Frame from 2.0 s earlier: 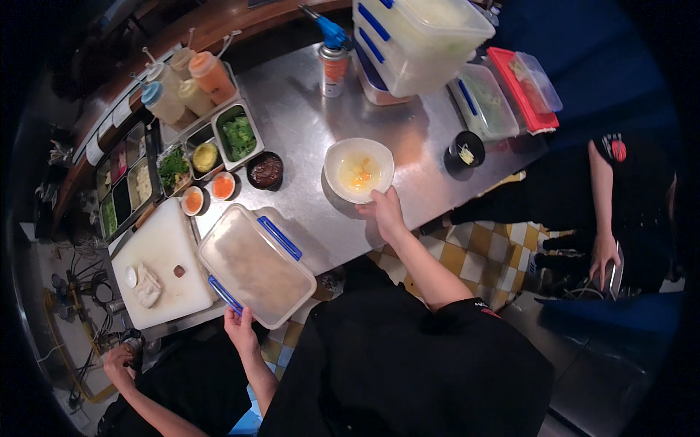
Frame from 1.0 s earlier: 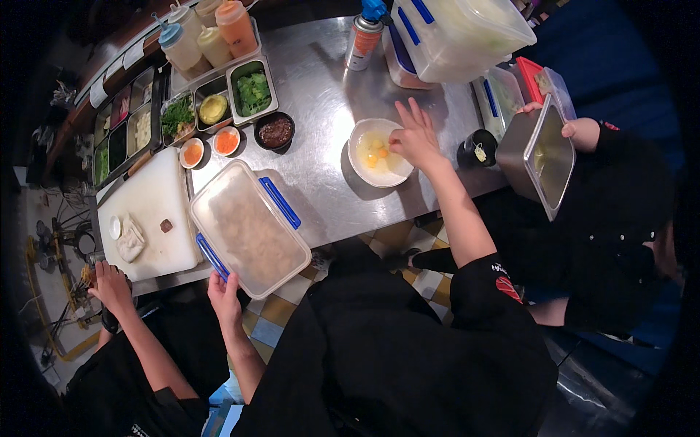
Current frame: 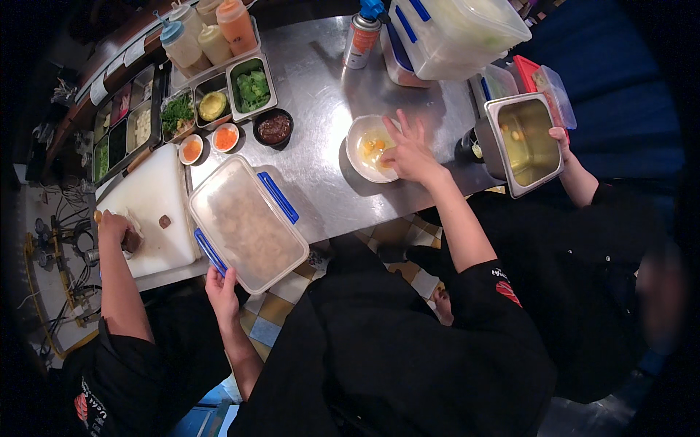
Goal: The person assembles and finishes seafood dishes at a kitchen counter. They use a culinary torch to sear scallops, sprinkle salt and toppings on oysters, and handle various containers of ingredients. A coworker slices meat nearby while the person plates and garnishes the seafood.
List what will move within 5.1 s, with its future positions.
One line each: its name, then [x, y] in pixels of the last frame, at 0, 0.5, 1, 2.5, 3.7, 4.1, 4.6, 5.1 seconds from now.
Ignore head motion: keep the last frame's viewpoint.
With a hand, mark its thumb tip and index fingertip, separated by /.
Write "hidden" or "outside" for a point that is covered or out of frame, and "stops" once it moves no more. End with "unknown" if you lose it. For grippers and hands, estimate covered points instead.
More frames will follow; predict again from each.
square steel pan: [522, 144] [522, 144] [522, 144] [522, 144] [470, 155] [404, 98] [320, 66] [314, 66]
left hand: [230, 267]/[226, 260] [231, 267]/[226, 259] [231, 267]/[227, 260] [229, 266]/[225, 257] [440, 143]/[430, 141] [360, 88]/[351, 95] [295, 76]/[287, 84] [267, 69]/[257, 79]
right hand: [389, 166]/[385, 163] [382, 169]/[380, 164] [370, 168]/[368, 164] [375, 182]/[370, 177] [417, 292]/[418, 294] [421, 309]/[422, 310] [413, 268]/[415, 257] [347, 208]/[348, 188]

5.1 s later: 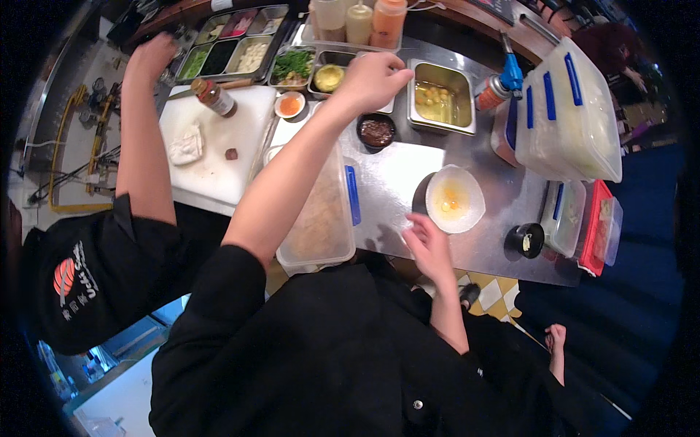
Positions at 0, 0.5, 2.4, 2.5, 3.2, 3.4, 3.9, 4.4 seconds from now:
clear food box with blue clips: [319, 213] [305, 201] hidden hidden [605, 101] stops
left hand: [400, 79]/[386, 80] [277, 211]/[271, 198] unknown
right hand: [401, 235]/[409, 218] [358, 211]/[367, 185] [451, 266]/[452, 228] [446, 265]/[446, 227] [644, 167]/[636, 146] [650, 211]/[654, 205] [422, 191]/[420, 167] [381, 202]/[386, 182]

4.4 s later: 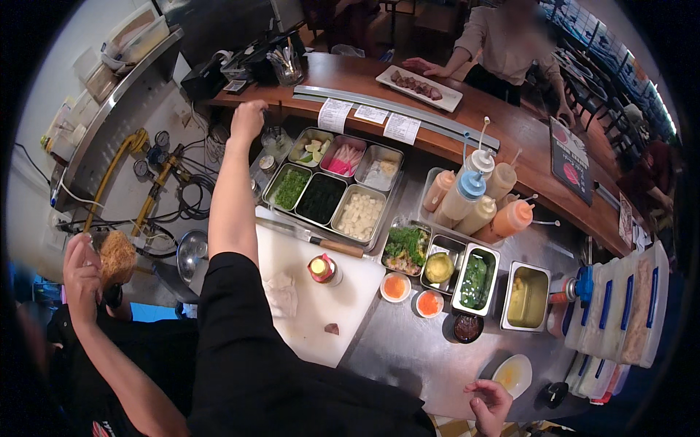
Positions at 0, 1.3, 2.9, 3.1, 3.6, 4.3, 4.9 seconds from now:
square steel pan: [526, 297] [510, 279] [505, 383] [509, 380] [507, 367] stops
black-handled scoop spoon: hidden [560, 376] [539, 386] [537, 383] [539, 370] [534, 386] [545, 399]
left hand: [260, 109]/[266, 106] [492, 289]/[486, 283] [480, 399]/[484, 389] [488, 395]/[492, 384] [492, 376]/[492, 372] stops
right hand: [471, 399]/[477, 383] [568, 378]/[567, 375] [546, 389]/[546, 387] [550, 383]/[547, 381] [554, 369]/[550, 366] [551, 383]/[544, 379] [560, 396]/[556, 393]

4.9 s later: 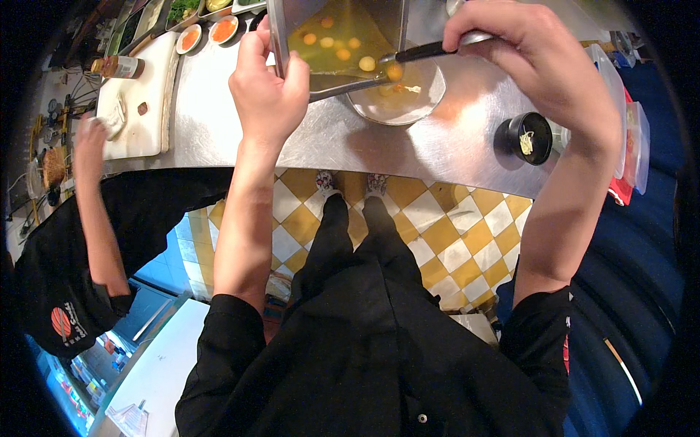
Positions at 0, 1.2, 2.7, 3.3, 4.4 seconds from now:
square steel pan: [339, 39] [344, 32] [352, 27] [352, 25] [355, 20]
black-handled scoop spoon: [427, 50] [344, 25] [432, 55] [386, 38] [440, 63]
left hand: [293, 49]/[283, 39] [298, 45]/[287, 36] [303, 43]/[292, 29] [307, 42]/[292, 29] [307, 39]/[297, 28]
right hand: [476, 42]/[455, 35] [378, 10]/[361, 7] [492, 48]/[467, 40] [425, 26]/[406, 28] [496, 70]/[479, 58]

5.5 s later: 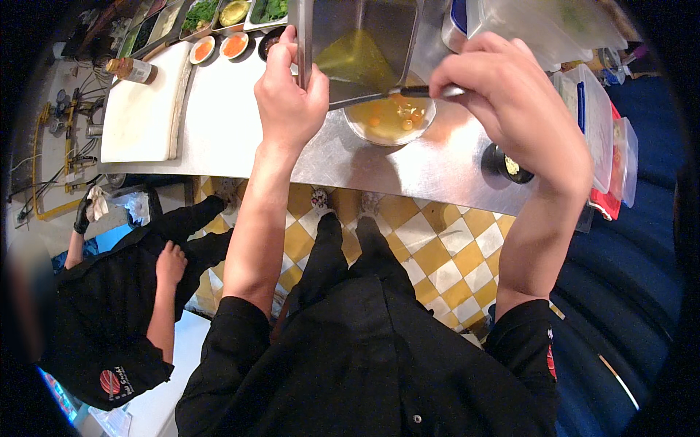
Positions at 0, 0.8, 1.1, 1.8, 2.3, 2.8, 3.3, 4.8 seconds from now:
white bowl of egg yolks: [390, 113] [390, 113] [390, 113] [390, 113] [390, 113] [390, 113] [392, 90] outside
square steel pan: [357, 48] [313, 19] [282, 51] [260, 99] stops
black-handled scoop spoon: [422, 92] [448, 125] [456, 127] [452, 126] [456, 124] [456, 117] [471, 134] [482, 210]
left hand: [312, 64]/[304, 54] [266, 53]/[255, 52] [244, 86]/[237, 88] [239, 133]/[241, 137] [255, 165]/[257, 166] [349, 147]/[350, 140] [366, 114]/[369, 105] outside
right hand: [468, 93]/[450, 83] [471, 144]/[468, 139] [485, 146]/[480, 140] [479, 146]/[474, 140] [486, 155]/[482, 149] [492, 134]/[485, 131] [506, 159]/[497, 153] [505, 233]/[499, 228]

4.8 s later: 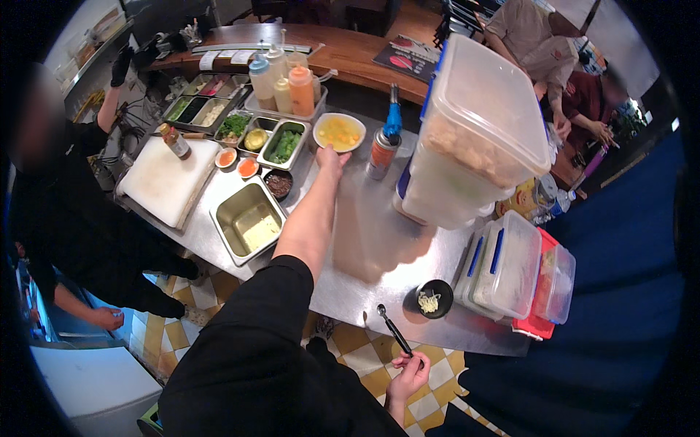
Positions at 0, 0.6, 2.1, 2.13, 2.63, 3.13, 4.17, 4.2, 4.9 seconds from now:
square steel pan: [249, 220] [249, 220] [242, 243] [242, 246] [363, 427] outside outside outside outside
black-handled scoop spoon: [399, 336] [325, 167] hidden hidden hidden hidden hidden hidden hidden
blue doorway curtain: [607, 322] [607, 322] [607, 322] [607, 322] [607, 322] [615, 384] [610, 344] [609, 348] [576, 414]
left hand: [331, 142]/[329, 140] [240, 239]/[226, 232] [223, 246]/[225, 244] [221, 249]/[224, 248] [346, 405]/[354, 405] outside [564, 434]/outside [562, 434]/outside outside
right hand: [417, 355]/[413, 351] [346, 170]/[341, 168] [318, 369]/[326, 362] [317, 380]/[324, 375] outside outside outside outside outside

